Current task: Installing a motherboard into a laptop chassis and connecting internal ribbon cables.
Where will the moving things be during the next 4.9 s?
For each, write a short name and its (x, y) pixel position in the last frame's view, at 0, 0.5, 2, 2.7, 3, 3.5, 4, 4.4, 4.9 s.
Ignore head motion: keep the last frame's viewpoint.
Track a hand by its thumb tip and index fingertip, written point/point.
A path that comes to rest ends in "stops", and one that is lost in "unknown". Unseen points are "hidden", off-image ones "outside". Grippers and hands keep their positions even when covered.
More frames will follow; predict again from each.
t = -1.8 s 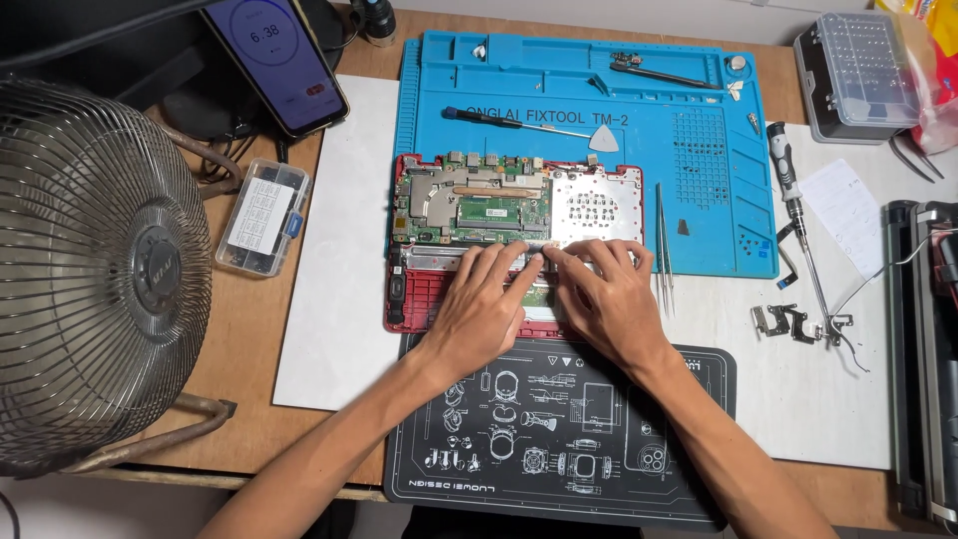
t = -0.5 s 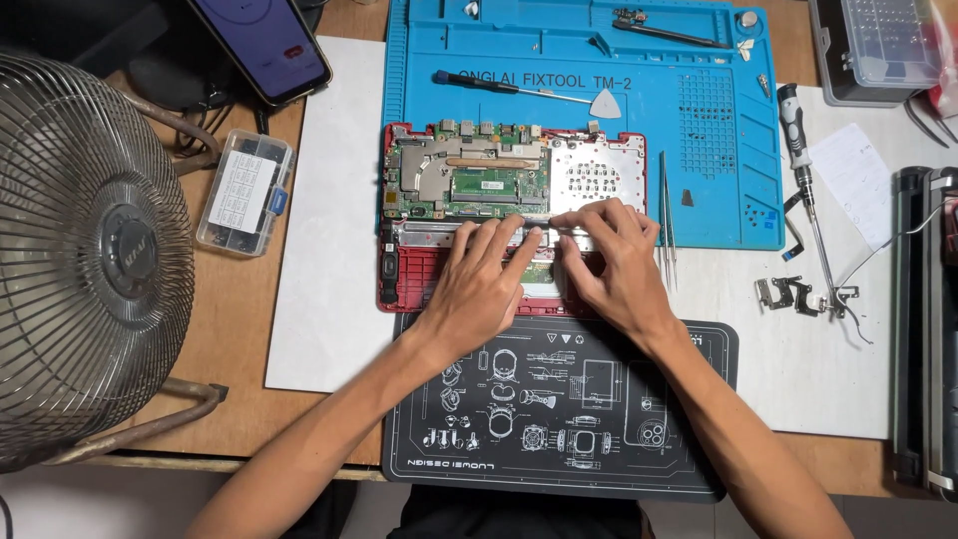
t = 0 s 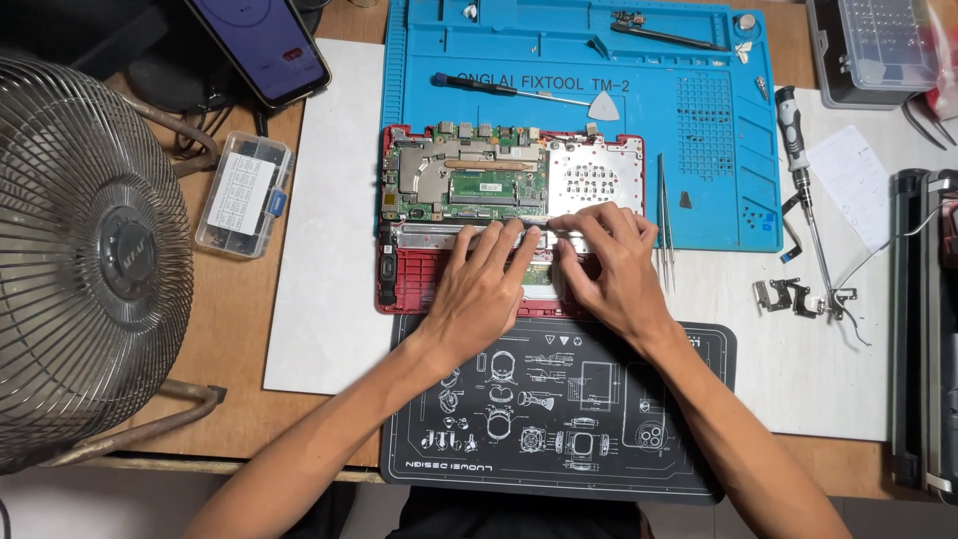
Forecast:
left hand: (509, 275)/(536, 236) (510, 278)/(534, 235) (511, 282)/(533, 235) (515, 282)/(534, 237) (512, 275)/(535, 241) (489, 227)/(502, 217) (496, 235)/(507, 220) (435, 189)/(449, 181) (354, 174)/(384, 153)
right hand: (559, 244)/(551, 227) (559, 242)/(550, 228) (553, 230)/(556, 224) (552, 226)/(556, 221) (557, 225)/(553, 219) (564, 222)/(556, 217) (564, 227)/(556, 223) (569, 223)/(563, 219) (574, 221)/(567, 216)

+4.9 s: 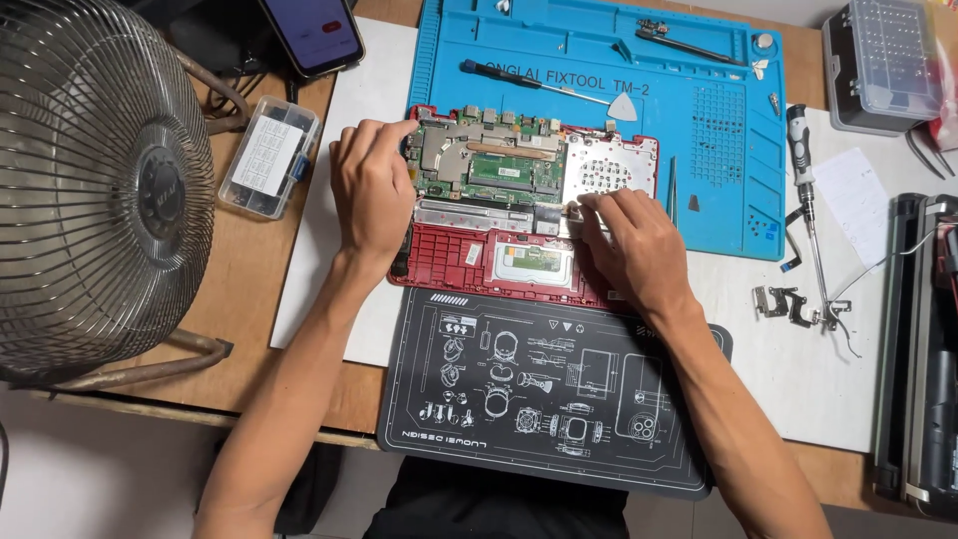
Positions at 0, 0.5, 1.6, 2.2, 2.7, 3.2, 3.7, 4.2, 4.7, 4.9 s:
narrow bent black ribbon cable with blue tips: (789, 240) (789, 240) (789, 240) (789, 240) (789, 240) (789, 240) (789, 240) (798, 243) (701, 238) (659, 237)
left hand: (384, 146)/(415, 128) (383, 148)/(412, 128) (421, 157)/(435, 144) (426, 156)/(437, 143) (428, 160)/(438, 148) (445, 163)/(452, 157) (548, 244)/(568, 222) (645, 292)/(668, 274) (589, 267)/(613, 246) (551, 230)/(576, 202)
right hand: (590, 212)/(583, 206) (589, 213)/(583, 209) (576, 227)/(568, 221) (681, 165)/(675, 157) (662, 169)/(656, 162) (627, 186)/(626, 179) (819, 238)/(817, 234) (803, 250)/(804, 249) (691, 236)/(692, 236) (594, 232)/(591, 232)

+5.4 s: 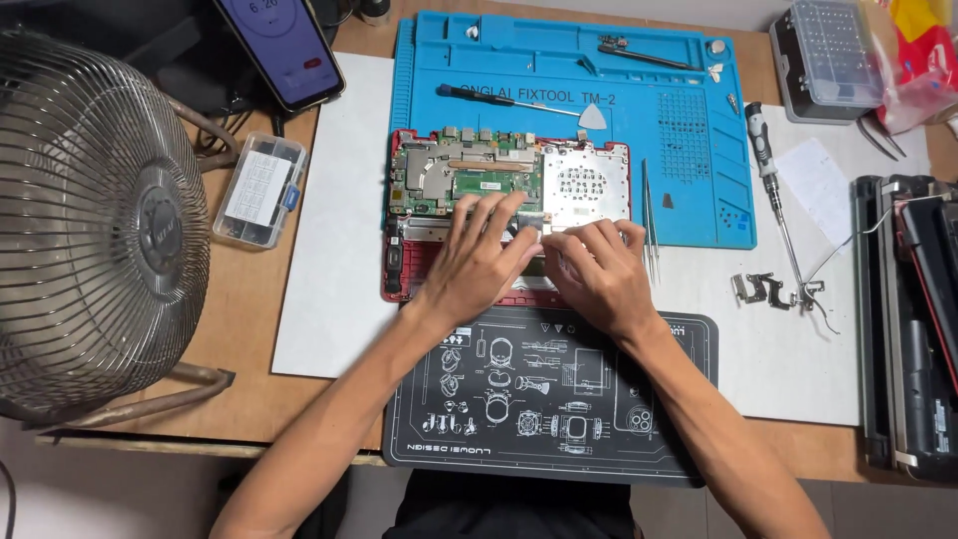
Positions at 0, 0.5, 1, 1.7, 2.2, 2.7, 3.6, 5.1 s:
narrow bent black ribbon cable with blue tips: (527, 240) (532, 243) (533, 237) (536, 238) (513, 217) (520, 216) (517, 218) (508, 217)
left hand: (538, 246)/(531, 238) (532, 247)/(518, 248) (529, 242)/(522, 245) (532, 234)/(529, 238) (514, 216)/(511, 224) (516, 220)/(512, 228) (512, 221)/(510, 234) (500, 212)/(498, 225)
right hand: (556, 242)/(550, 242) (550, 249)/(545, 246) (551, 241)/(547, 228) (559, 239)/(554, 240) (563, 241)/(553, 231) (553, 259)/(543, 260) (556, 260)/(546, 256) (530, 271)/(526, 262)

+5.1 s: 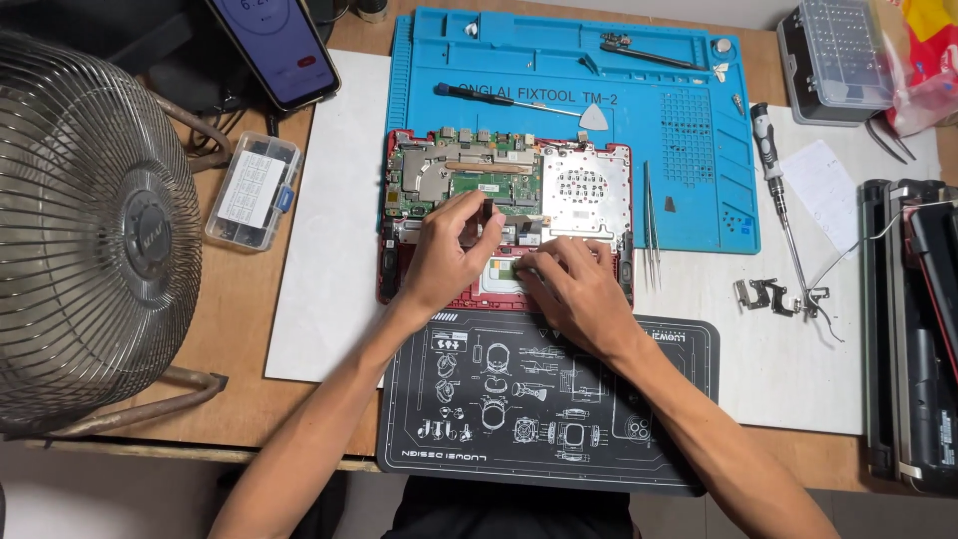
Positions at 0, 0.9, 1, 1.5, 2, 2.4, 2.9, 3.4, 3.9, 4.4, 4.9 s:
narrow bent black ribbon cable with blue tips: (506, 220) (512, 225) (511, 226) (508, 233) (510, 236) (510, 234) (505, 237) (502, 240) stops
left hand: (498, 214)/(495, 228) (502, 220)/(501, 235) (501, 221)/(499, 236) (495, 224)/(491, 239) (496, 227)/(494, 239) (503, 243)/(501, 202) (530, 307)/(524, 300) (531, 298)/(518, 280) (531, 297)/(519, 273) stops
right hand: (528, 274)/(524, 265) (529, 224)/(527, 227) (528, 227)/(528, 230) (528, 243)/(529, 239) (531, 243)/(532, 243) (533, 240)/(534, 244) (530, 239)/(532, 243) (527, 240)/(530, 244) (525, 243)/(531, 246) (525, 245)/(528, 247) (524, 253)/(528, 250)

